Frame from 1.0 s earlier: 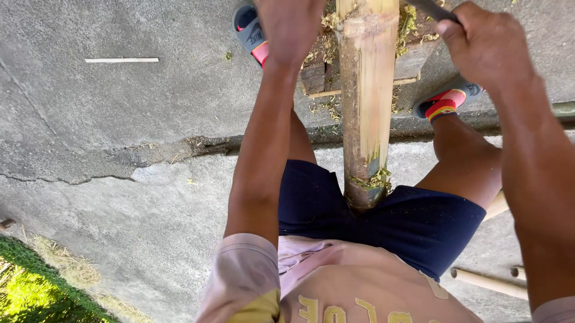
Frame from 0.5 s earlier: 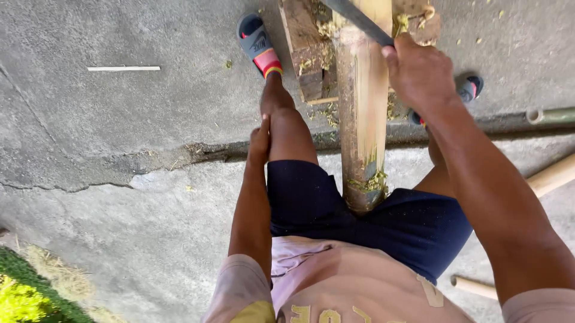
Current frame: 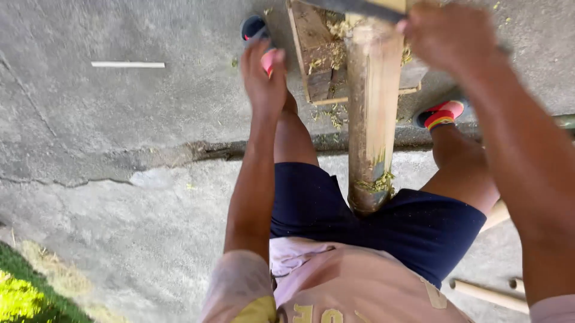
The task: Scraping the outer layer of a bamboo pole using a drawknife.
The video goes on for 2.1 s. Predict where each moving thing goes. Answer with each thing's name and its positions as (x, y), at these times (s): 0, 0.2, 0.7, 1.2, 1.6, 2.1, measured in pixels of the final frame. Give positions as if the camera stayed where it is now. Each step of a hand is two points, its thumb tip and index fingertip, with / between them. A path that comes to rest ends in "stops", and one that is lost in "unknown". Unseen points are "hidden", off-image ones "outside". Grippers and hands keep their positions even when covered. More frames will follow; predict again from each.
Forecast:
long dark metal drawknife: (373, 10) outside (381, 6) (378, 11) (368, 2) outside
left hand: (280, 59)/(265, 47) (333, 2)/(316, 5) (352, 9)/(321, 20) (351, 6)/(322, 17) (348, 17)/outside (337, 75)/(357, 80)
right hand: (409, 27)/(422, 28) (408, 7)/(431, 9) (389, 19)/(422, 19) (387, 11)/(422, 10) (397, 33)/(412, 44) (350, 50)/(390, 24)

